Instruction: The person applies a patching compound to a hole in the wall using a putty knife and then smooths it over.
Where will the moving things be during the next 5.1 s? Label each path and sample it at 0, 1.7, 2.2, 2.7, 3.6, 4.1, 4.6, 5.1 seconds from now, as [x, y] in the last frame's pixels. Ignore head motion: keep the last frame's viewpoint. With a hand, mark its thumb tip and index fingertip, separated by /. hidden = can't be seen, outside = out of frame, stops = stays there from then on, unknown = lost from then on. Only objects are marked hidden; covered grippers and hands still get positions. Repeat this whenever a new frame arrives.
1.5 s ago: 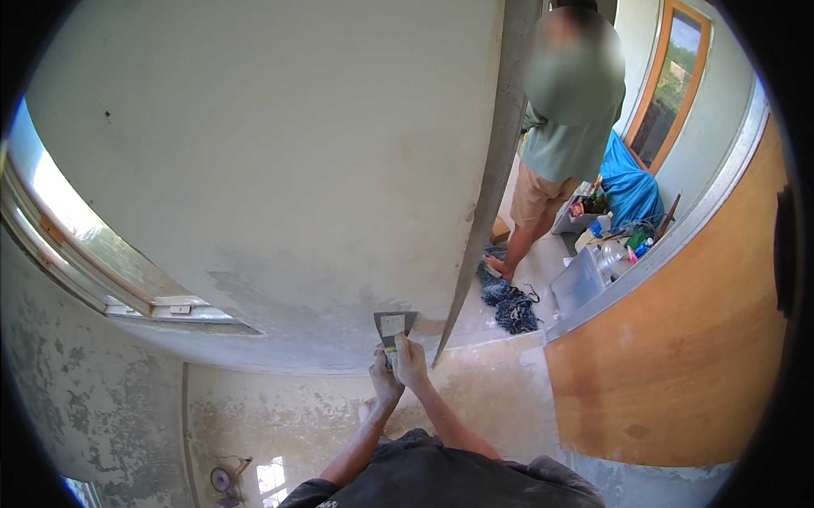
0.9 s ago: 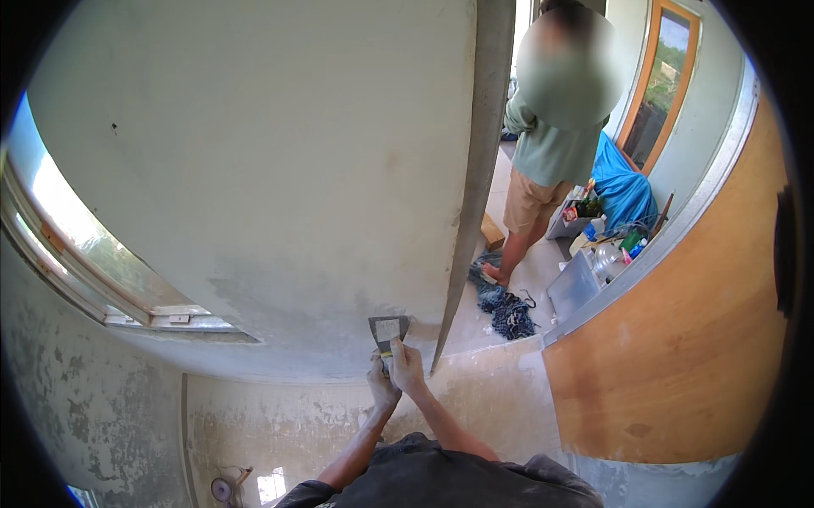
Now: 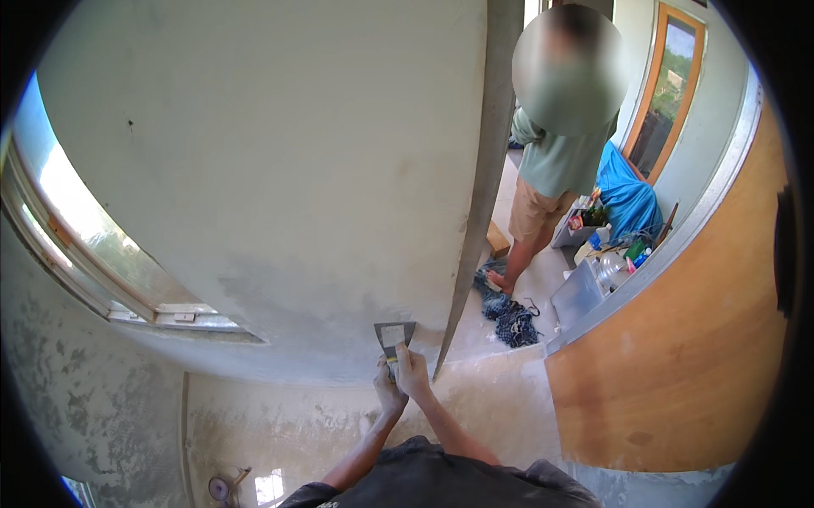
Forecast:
wide metal putty knife: [393, 342] [391, 338] [392, 337] [394, 342] [401, 343] [406, 354] [406, 364] [393, 353]
left hand: [407, 367]/[399, 361] [409, 364]/[398, 355] [403, 359]/[394, 353] [406, 370]/[398, 361] [405, 368]/[403, 364] [400, 398]/[393, 388] [401, 403]/[407, 395] [400, 383]/[398, 379]
right hand: [400, 346]/[385, 359] [401, 343]/[387, 356] [399, 337]/[384, 349] [399, 347]/[385, 363] [405, 348]/[391, 357] [403, 369]/[403, 379] [409, 376]/[394, 382] [399, 364]/[386, 370]

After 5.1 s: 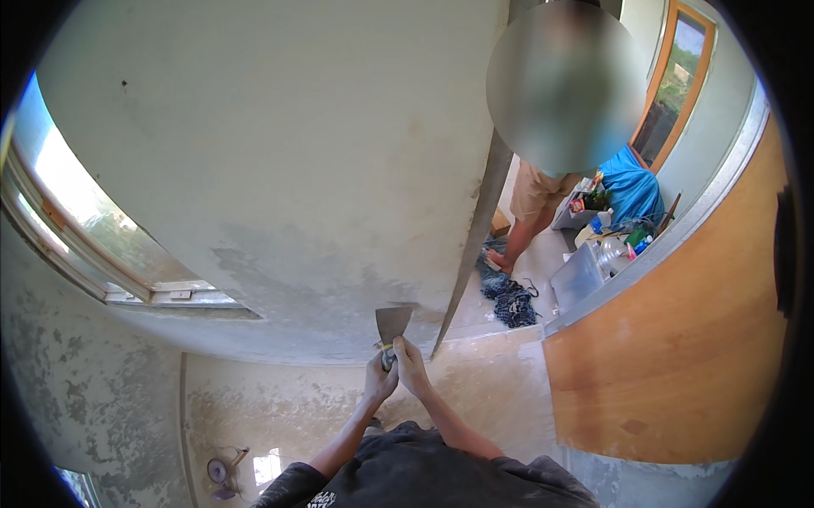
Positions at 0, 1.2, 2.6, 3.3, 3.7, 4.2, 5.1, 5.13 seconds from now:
wide metal putty knife: [392, 329] [401, 322] [410, 319] [405, 313] [400, 322] [409, 305] stops
left hand: [399, 360]/[396, 356] [405, 347]/[403, 349] [414, 345]/[411, 347] [414, 346]/[411, 348] [413, 350]/[408, 354] [416, 338]/[413, 342] stops
right hand: [398, 340]/[385, 346] [405, 327]/[391, 343] [410, 323]/[399, 342] [409, 321]/[394, 338] [407, 328]/[392, 348] [412, 313]/[397, 330] [412, 322]/[398, 340] [411, 319]/[398, 338]

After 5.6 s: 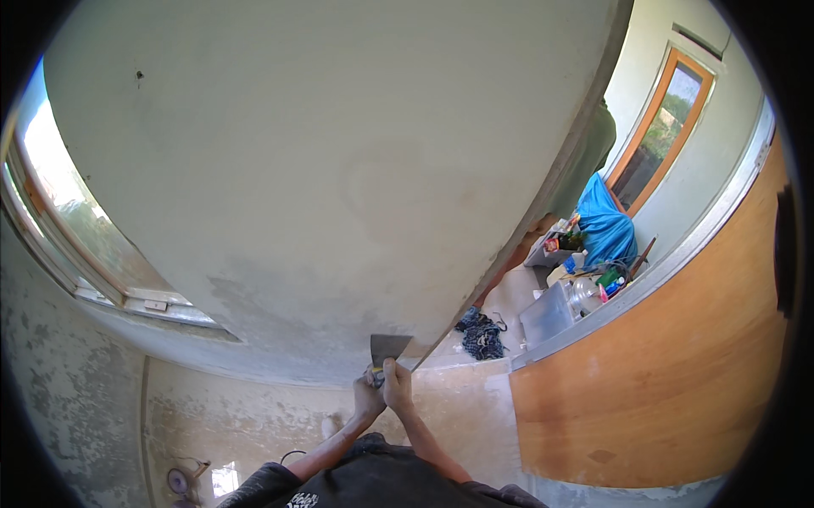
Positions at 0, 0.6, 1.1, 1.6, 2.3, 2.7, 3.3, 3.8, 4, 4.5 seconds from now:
wide metal putty knife: [385, 352] [385, 351] [389, 349] [393, 349] [392, 347] [390, 348] [397, 343] [391, 343] [397, 340] [399, 336]

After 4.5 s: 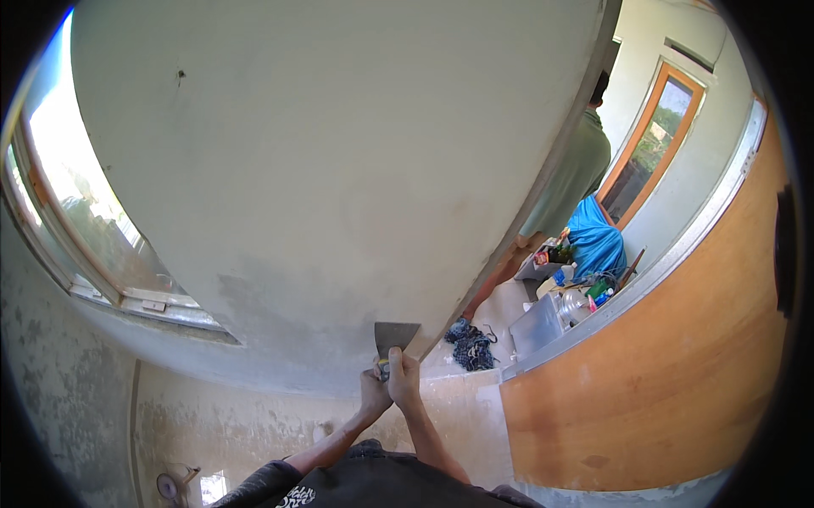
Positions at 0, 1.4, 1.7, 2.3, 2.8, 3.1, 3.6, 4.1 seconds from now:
wide metal putty knife: [393, 342] [396, 354] [394, 354] [390, 361] [387, 364] [384, 363] [388, 360] [385, 356]
left hand: [397, 374]/[393, 378] [396, 382]/[394, 386] [395, 387]/[392, 390] [389, 386]/[387, 389] [388, 389]/[384, 391] [386, 387]/[383, 390] [390, 381]/[389, 384] [389, 379]/[387, 379]
right hand: [393, 349]/[379, 369] [394, 357]/[380, 376] [394, 361]/[379, 380] [389, 365]/[376, 381] [387, 369]/[375, 385] [386, 367]/[372, 384] [389, 363]/[377, 380] [390, 361]/[378, 379]

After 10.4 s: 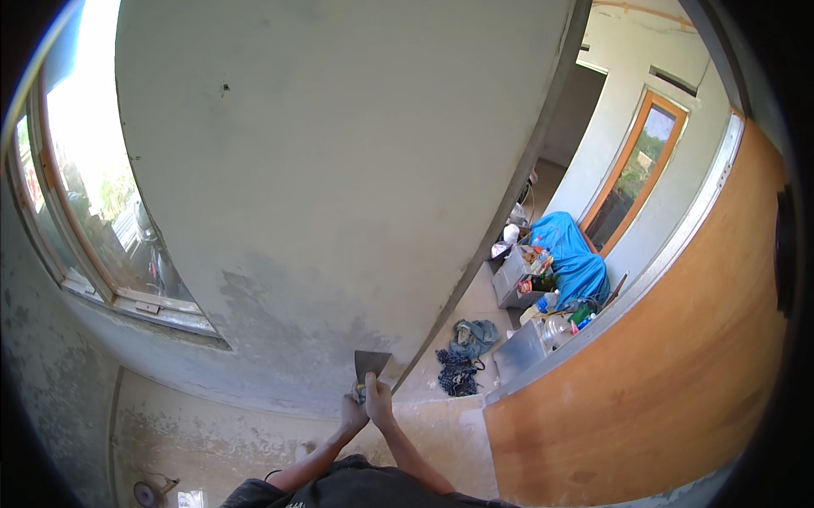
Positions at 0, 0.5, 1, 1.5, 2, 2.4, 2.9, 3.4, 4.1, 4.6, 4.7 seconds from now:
wide metal putty knife: [369, 367] [371, 361] [370, 369] [367, 370] [373, 370] [372, 368] [370, 373] [383, 381] [364, 378] stops
left hand: [373, 396]/[370, 398] [374, 393]/[370, 394] [369, 397]/[365, 399] [369, 398]/[365, 400] [375, 392]/[373, 393] [376, 392]/[373, 394] [379, 400]/[375, 403] [394, 410]/[390, 413] [376, 400]/[375, 402] stops
right hand: [370, 373]/[358, 393] [371, 369]/[359, 390] [370, 374]/[358, 393] [369, 375]/[358, 393] [373, 373]/[363, 391] [374, 371]/[364, 389] [374, 379]/[366, 399] [388, 389]/[379, 408] [373, 390]/[366, 401] stops

